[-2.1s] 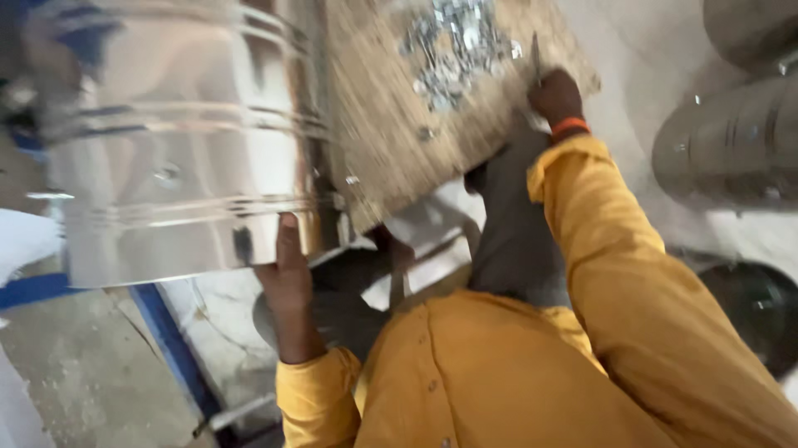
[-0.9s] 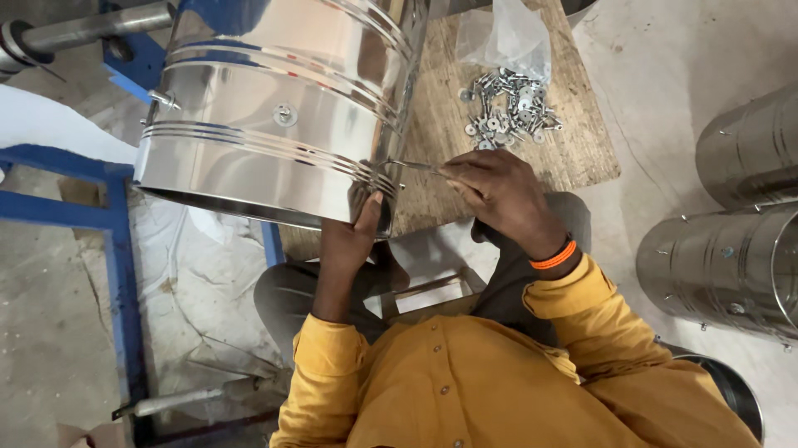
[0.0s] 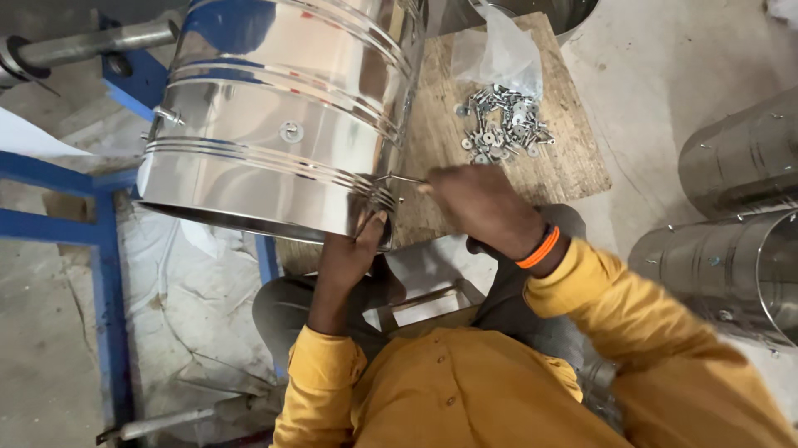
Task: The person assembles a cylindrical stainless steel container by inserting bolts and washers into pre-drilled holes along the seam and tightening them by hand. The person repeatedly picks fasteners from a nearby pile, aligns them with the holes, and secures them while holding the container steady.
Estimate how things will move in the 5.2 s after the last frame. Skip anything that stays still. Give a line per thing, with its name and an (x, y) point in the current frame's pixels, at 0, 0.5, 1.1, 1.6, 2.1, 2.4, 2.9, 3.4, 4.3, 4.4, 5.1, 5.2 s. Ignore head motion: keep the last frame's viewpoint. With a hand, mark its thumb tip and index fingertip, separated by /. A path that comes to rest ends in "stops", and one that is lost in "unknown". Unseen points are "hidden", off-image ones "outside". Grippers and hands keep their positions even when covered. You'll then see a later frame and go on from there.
stainless steel cylinder: (287, 106) (309, 104) (277, 114) (284, 108) (276, 108) (294, 112) (287, 104) (300, 97) (348, 100) stops
blue-handled scissors: (414, 182) (430, 186) (429, 182) (409, 183) (418, 176) (401, 157) (429, 174) (385, 175) (588, 169) (585, 161) (565, 168) (565, 168)
left hand: (382, 218)/(375, 196) (396, 221)/(379, 195) (385, 214)/(378, 189) (381, 214)/(368, 195) (378, 212)/(373, 194) (381, 211)/(359, 176) (373, 212)/(365, 192) (369, 214)/(346, 179) (342, 255)/(351, 265) (358, 290)/(364, 282) (358, 273)/(360, 268) (356, 274)/(360, 268)
right hand: (442, 195)/(437, 192) (445, 197)/(450, 194) (445, 191)/(428, 177) (428, 201)/(431, 201) (426, 186)/(424, 175) (412, 168)/(404, 152) (441, 186)/(424, 164) (416, 199)/(429, 201) (571, 178)/(584, 173) (564, 182)/(580, 172) (477, 193)/(476, 182) (473, 189)/(474, 184)

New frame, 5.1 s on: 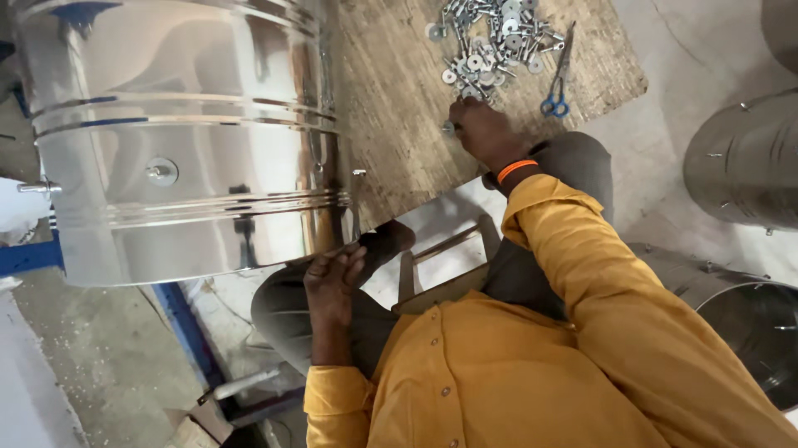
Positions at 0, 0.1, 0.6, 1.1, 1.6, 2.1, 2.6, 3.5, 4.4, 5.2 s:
stainless steel cylinder: (187, 131) (187, 131) (167, 139) (142, 147) (165, 102) (153, 93) (164, 112) (196, 103) (187, 112) (172, 110)
eye bolt with washer: (450, 128) (447, 126) (366, 154) (335, 166) (342, 161) (348, 152) (340, 151) (350, 150) (348, 150) (350, 159)
left hand: (342, 255)/(343, 250) (340, 257)/(342, 250) (335, 243)/(343, 249) (316, 242)/(311, 240) (312, 225)/(307, 213) (324, 210)/(320, 207) (326, 157)/(323, 144) (331, 159)/(338, 146) stops
right hand: (459, 133)/(455, 120) (454, 130)/(453, 123) (375, 157)/(371, 148) (335, 178)/(333, 161) (342, 172)/(344, 159) (351, 163)/(352, 150) (344, 160)/(343, 149) (355, 164)/(353, 152) (355, 163)/(353, 151) (363, 166)/(365, 153)

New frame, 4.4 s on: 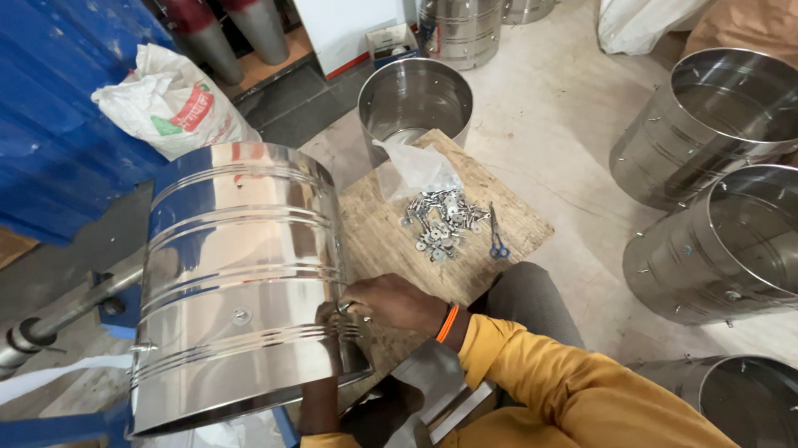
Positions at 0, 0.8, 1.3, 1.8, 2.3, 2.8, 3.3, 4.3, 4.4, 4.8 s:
eye bolt with washer: (345, 305) (345, 314) (340, 315) (338, 313) (338, 313) (340, 313) (339, 315) stops
left hand: (332, 320)/(333, 306) (335, 316)/(338, 304) (337, 313)/(338, 305) (336, 319)/(340, 312) (330, 328)/(336, 311) (334, 331)/(337, 311) (336, 324)/(339, 312) (336, 325)/(339, 316) stops
right hand: (351, 312)/(349, 304) (357, 314)/(358, 304) (343, 320)/(353, 305) (349, 321)/(342, 309) (360, 317)/(343, 307) (349, 317)/(344, 304) (347, 316)/(347, 303) (342, 321)/(343, 310) stops

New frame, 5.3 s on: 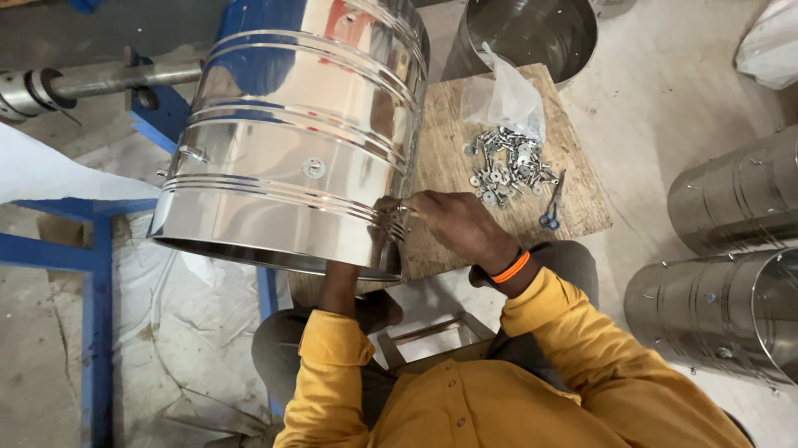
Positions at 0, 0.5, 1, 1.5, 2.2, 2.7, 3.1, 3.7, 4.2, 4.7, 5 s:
stainless steel cylinder: (299, 131) (296, 135) (296, 135) (293, 138) (297, 138) (295, 143) (282, 143) (286, 135) (309, 136) (308, 198) (304, 201)
eye bolt with washer: (404, 205) (404, 207) (405, 209) (402, 211) (400, 214) (398, 206) (388, 194) (384, 208) (389, 214) (350, 303) (340, 319)
left hand: (383, 215)/(387, 213) (387, 215)/(390, 214) (386, 214)/(389, 215) (388, 213)/(390, 215) (388, 209)/(391, 215) (368, 202)/(376, 188) (361, 245)/(358, 240) (368, 223)/(375, 225) (322, 269)/(338, 268) (254, 318)/(264, 304) (241, 341)/(256, 327)
right hand: (422, 213)/(414, 203) (408, 211)/(415, 226) (427, 217)/(412, 201) (399, 213)/(411, 228) (420, 220)/(419, 211) (408, 210)/(410, 189) (411, 227)/(407, 210) (398, 223)/(392, 233) (397, 233)/(388, 236) (501, 153)/(500, 144) (454, 88)/(453, 93)

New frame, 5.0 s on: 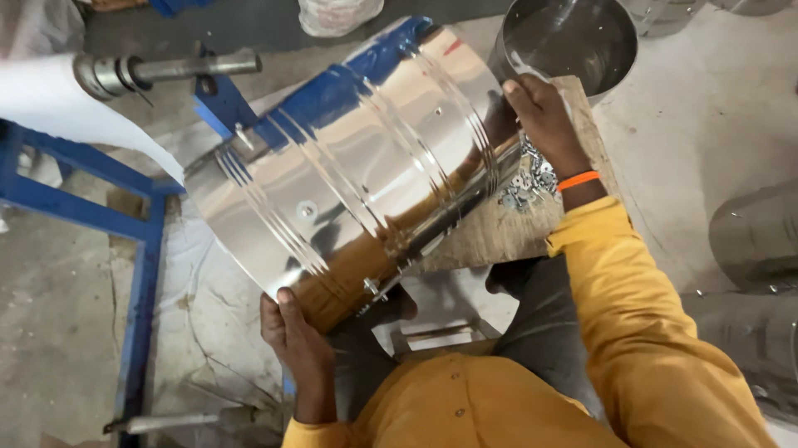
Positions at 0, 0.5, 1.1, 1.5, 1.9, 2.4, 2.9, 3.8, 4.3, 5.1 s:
stainless steel cylinder: (355, 174) (356, 185) (403, 107) (385, 76) (392, 77) (372, 151) (388, 162) (354, 117) (348, 118) (353, 128)
eye bolt with washer: (373, 289) (395, 315) (400, 248) hidden hidden hidden hidden hidden hidden hidden
left hand: (282, 292)/(295, 284) (301, 325)/(289, 322) (394, 258)/(401, 251) (406, 241)/(410, 229) (369, 195)/(346, 158) (393, 318)/(393, 308) (393, 320)/(407, 289) (421, 235)/(414, 222) (389, 231)/(388, 221) (302, 284)/(297, 293)
right hand: (508, 88)/(506, 93) (471, 60)/(511, 84) (393, 145)/(425, 120) (396, 177)/(402, 140) (436, 153)/(428, 131) (446, 337)/(454, 317) (514, 249)/(525, 187) (427, 249)/(449, 185) (559, 201)/(557, 186) (568, 198)/(564, 194)

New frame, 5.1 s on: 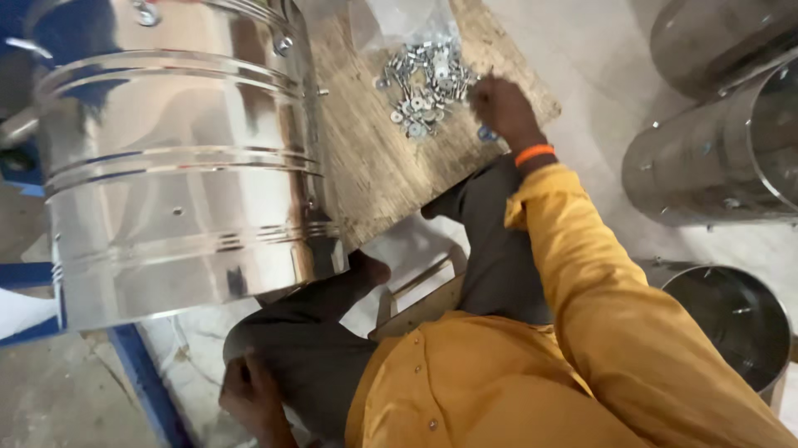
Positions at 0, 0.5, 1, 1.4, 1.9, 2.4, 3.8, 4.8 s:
left hand: (248, 351)/(252, 358) (263, 344)/(263, 344) (265, 341)/(259, 345) (264, 339)/(263, 346) (271, 335)/(265, 339) (274, 328)/(269, 336) (418, 162)/(416, 151) (398, 143)/(396, 142)
right hand: (476, 101)/(471, 98) (435, 122)/(420, 102) (460, 88)/(456, 80) (448, 101)/(448, 93) (426, 116)/(410, 111) (429, 122)/(418, 108) (446, 89)/(444, 81) (445, 105)/(437, 93)

